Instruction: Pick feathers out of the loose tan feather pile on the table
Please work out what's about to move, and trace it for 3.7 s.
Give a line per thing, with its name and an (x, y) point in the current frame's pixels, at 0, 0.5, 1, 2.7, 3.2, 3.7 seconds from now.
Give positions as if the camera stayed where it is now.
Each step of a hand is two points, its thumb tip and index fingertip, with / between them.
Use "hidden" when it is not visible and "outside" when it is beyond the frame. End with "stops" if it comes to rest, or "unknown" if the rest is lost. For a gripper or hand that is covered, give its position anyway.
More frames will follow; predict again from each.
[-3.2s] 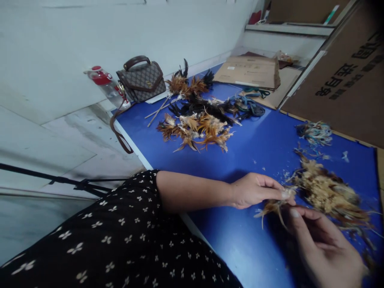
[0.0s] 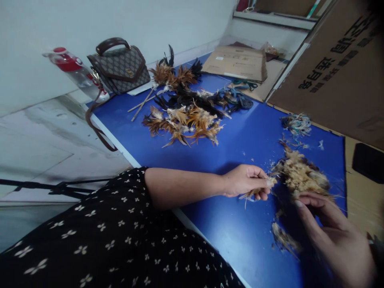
small bunch of tan feathers: (260, 189) (265, 190) (267, 194) (260, 186) (266, 195) (267, 198)
left hand: (276, 185)/(268, 185) (281, 187)/(272, 183) (284, 190)/(282, 188) (279, 179)/(270, 179) (285, 195)/(278, 188) (283, 203)/(275, 191)
right hand: (297, 205)/(297, 201) (274, 193)/(278, 189) (275, 195)/(281, 192) unknown

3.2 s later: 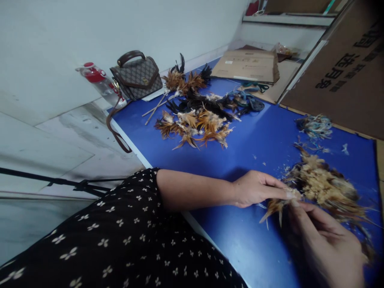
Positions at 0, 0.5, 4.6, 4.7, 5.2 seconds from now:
small bunch of tan feathers: (281, 202) (282, 205) (274, 213) (276, 211) (272, 211)
left hand: (303, 204)/(294, 195) (300, 212)/(290, 198) (307, 227)/(291, 216) (308, 227)/(289, 214) (299, 215)/(287, 211)

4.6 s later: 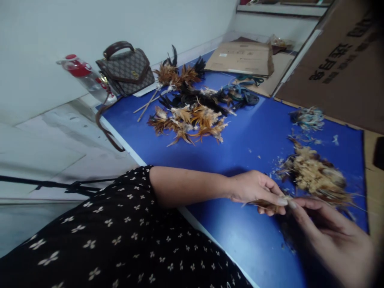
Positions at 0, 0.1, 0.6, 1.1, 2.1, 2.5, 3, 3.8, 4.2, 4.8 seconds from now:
small bunch of tan feathers: (268, 204) (271, 202) (267, 202) (270, 207) (268, 192) (272, 193) (270, 192) (266, 188) (265, 184) (268, 200)
single tan feather: hidden hidden hidden hidden hidden hidden hidden (290, 195) (279, 210) hidden
left hand: (300, 215)/(284, 206) (300, 215)/(282, 204) (292, 204)/(281, 201) (302, 220)/(283, 215) (294, 191)/(281, 191) (294, 187)/(291, 191) (293, 189)/(288, 190) (290, 185)/(281, 187) (287, 179)/(278, 182) (287, 198)/(281, 196)
right hand: (289, 205)/(290, 203) (290, 205)/(289, 203) (289, 206)/(287, 195) (293, 206)/(289, 211) (339, 208)/(340, 206) (294, 202)/(297, 197) (286, 203)/(288, 197) (310, 201)/(312, 200) (295, 214)/(298, 206) (288, 203)/(290, 196)

